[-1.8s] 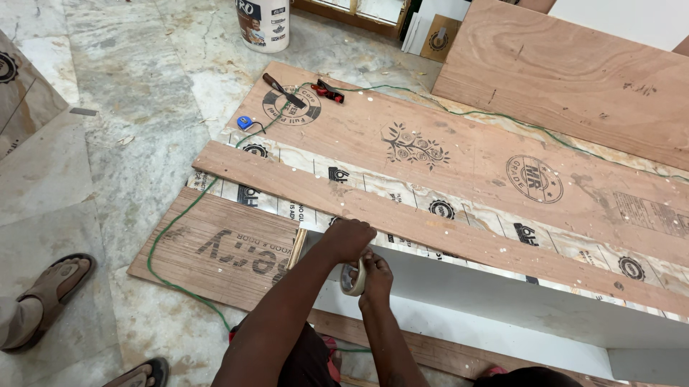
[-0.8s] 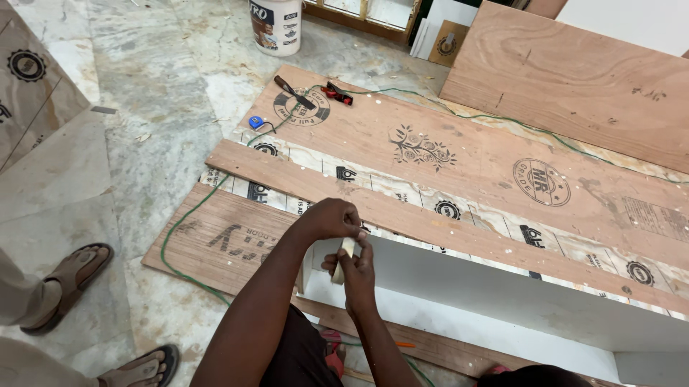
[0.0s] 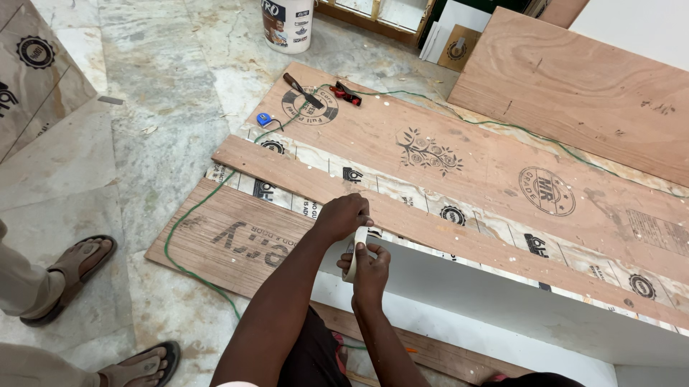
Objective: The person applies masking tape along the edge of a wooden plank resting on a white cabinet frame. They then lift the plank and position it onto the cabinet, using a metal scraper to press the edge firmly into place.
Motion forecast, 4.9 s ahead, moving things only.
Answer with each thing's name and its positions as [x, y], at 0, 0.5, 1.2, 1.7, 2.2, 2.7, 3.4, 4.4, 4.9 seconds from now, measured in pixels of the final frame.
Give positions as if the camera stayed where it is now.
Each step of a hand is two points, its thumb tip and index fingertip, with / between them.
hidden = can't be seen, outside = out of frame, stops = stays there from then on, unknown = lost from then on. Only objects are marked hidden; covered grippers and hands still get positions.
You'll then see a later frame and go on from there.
roll of masking tape: [354, 259] [353, 262] [352, 262] [351, 263] [343, 269] [342, 269] [340, 271] [339, 276] [337, 257]
left hand: [372, 225]/[360, 220] [374, 223]/[362, 218] [373, 221]/[362, 217] [374, 223]/[364, 217] [368, 239]/[357, 233] [364, 230]/[354, 228] [351, 240]/[350, 231] [342, 236]/[350, 213] [346, 241]/[339, 231]
right hand: [361, 244]/[366, 246] [359, 246]/[362, 249] [358, 245]/[362, 250] [358, 245]/[362, 251] [357, 243]/[355, 253] [355, 243]/[354, 254] [356, 246]/[353, 250] [338, 260]/[343, 253] [335, 243]/[356, 224]

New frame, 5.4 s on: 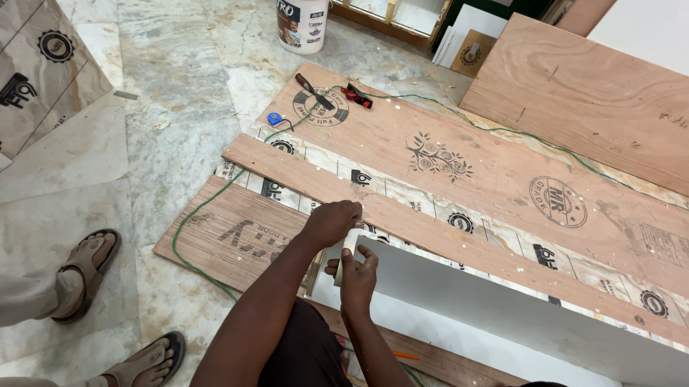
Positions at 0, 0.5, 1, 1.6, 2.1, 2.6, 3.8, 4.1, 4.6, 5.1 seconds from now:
roll of masking tape: [344, 263] [339, 268] [338, 269] [334, 273] [334, 272] [331, 275] [332, 271] [329, 285] [339, 291] [351, 276]
left hand: [361, 224]/[353, 221] [363, 221]/[354, 217] [364, 219]/[355, 217] [359, 237]/[353, 232] [360, 238]/[348, 231] [346, 249]/[343, 234] [346, 240]/[345, 231] [343, 239]/[347, 231] [347, 246]/[342, 225] [359, 253]/[351, 248]
right hand: [347, 249]/[357, 247] [342, 251]/[351, 249] [343, 250]/[346, 248] [349, 250]/[348, 254] [349, 249]/[344, 257] [346, 250]/[344, 254] [349, 251]/[342, 249] [345, 261]/[338, 262] [332, 284]/[341, 263] [344, 264]/[356, 237]

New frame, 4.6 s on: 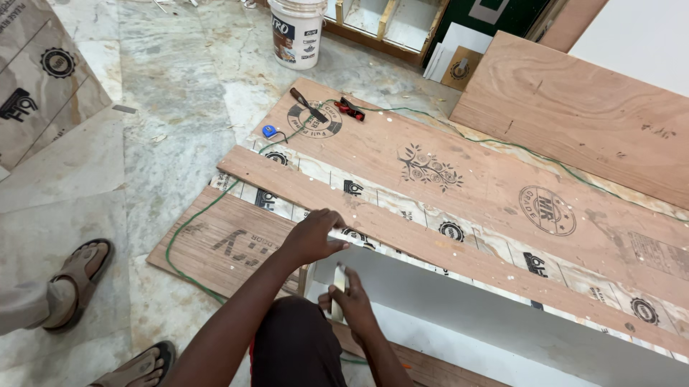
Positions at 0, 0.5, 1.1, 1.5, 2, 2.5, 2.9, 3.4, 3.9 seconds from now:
roll of masking tape: [338, 293] [348, 277] [333, 274] [327, 282] stops
left hand: [345, 249]/[340, 229] [356, 255]/[349, 251] [343, 220]/[337, 220] [341, 219]/[335, 221] [344, 218]/[337, 221] [344, 216]/[337, 217] [341, 217]/[335, 218] [338, 237]/[333, 238] [346, 239]/[334, 241]
right hand: [331, 286]/[340, 266] [342, 265]/[353, 240] [334, 264]/[340, 257] [329, 262]/[326, 268] stops

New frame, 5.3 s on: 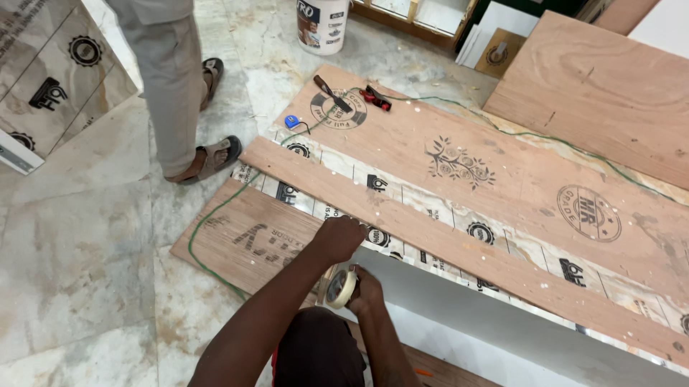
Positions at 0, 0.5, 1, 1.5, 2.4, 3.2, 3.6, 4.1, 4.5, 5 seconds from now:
roll of masking tape: [340, 287] [360, 315] [447, 332] [656, 385] [673, 378] outside outside hidden hidden hidden
left hand: [349, 238]/[355, 233] [348, 235]/[353, 226] [340, 250]/[342, 231] [477, 281]/[452, 275] [540, 308]/[513, 308] [560, 285]/[541, 284] [558, 289]/[540, 283] [543, 301]/[509, 291] [514, 293]/[513, 254] [469, 292]/[462, 255]
right hand: [354, 264]/[349, 262] [361, 293]/[353, 290] [443, 336]/[440, 313] [648, 368]/outside [604, 345]/[628, 342] outside outside outside outside [503, 297]/[508, 284]

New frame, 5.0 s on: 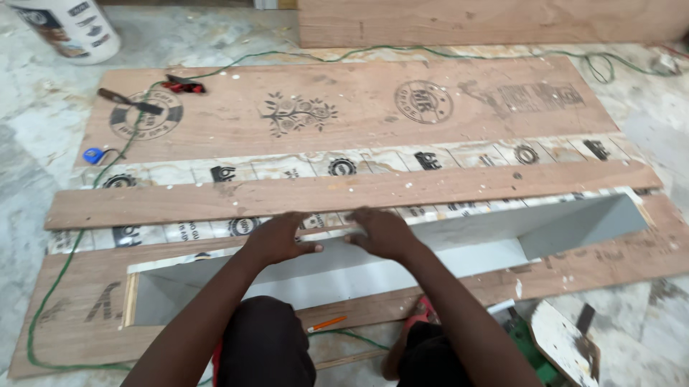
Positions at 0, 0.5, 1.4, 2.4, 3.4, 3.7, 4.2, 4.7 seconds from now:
white drawer box with taped edge: [404, 256] [400, 262] [395, 261] [365, 201] [354, 136] [354, 124] [353, 117] [343, 116]
left hand: [320, 250]/[305, 215] [288, 271]/[272, 253] [288, 267]/[286, 247] [262, 186]/[256, 171] [261, 118]/[261, 109] [263, 107]/[261, 94] [300, 111]/[289, 76] [266, 111]/[248, 72]
right hand: [346, 240]/[350, 222] [424, 207]/[436, 188] [465, 235]/[468, 212] [462, 165]/[464, 160] [424, 114]/[428, 108] [424, 104]/[416, 78] [419, 116]/[416, 79] [428, 107]/[417, 77]

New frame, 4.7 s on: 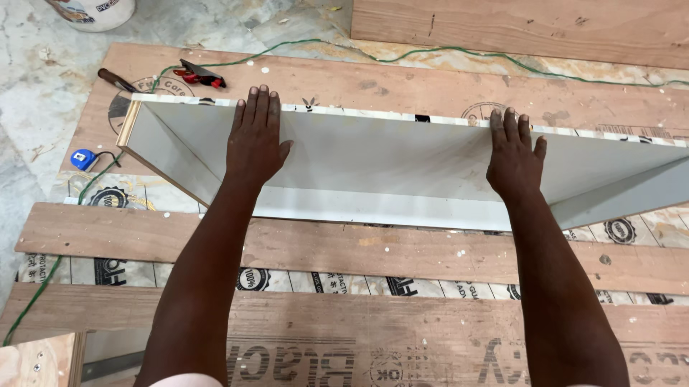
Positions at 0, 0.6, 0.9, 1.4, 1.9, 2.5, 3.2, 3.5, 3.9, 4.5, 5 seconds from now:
white drawer box with taped edge: [393, 167] [407, 208] stops
white drawer box with bare plywood side: [54, 360] [54, 360] [54, 360] outside [100, 349] [184, 341] [173, 319] [177, 327] [206, 359] outside outside
left hand: [291, 141]/[272, 93] [249, 253]/[243, 196] [170, 371]/[168, 289] outside/[117, 359] outside/[351, 337] [367, 386]/[364, 315] [226, 334]/[192, 346] [222, 336]/[187, 350] outside outside outside
right hand: [506, 156]/[498, 114] [426, 309]/[425, 276] outside/[394, 351] outside/[356, 377] outside/[399, 360] outside/[476, 343] outside/[366, 359] outside/[352, 339] outside outside outside

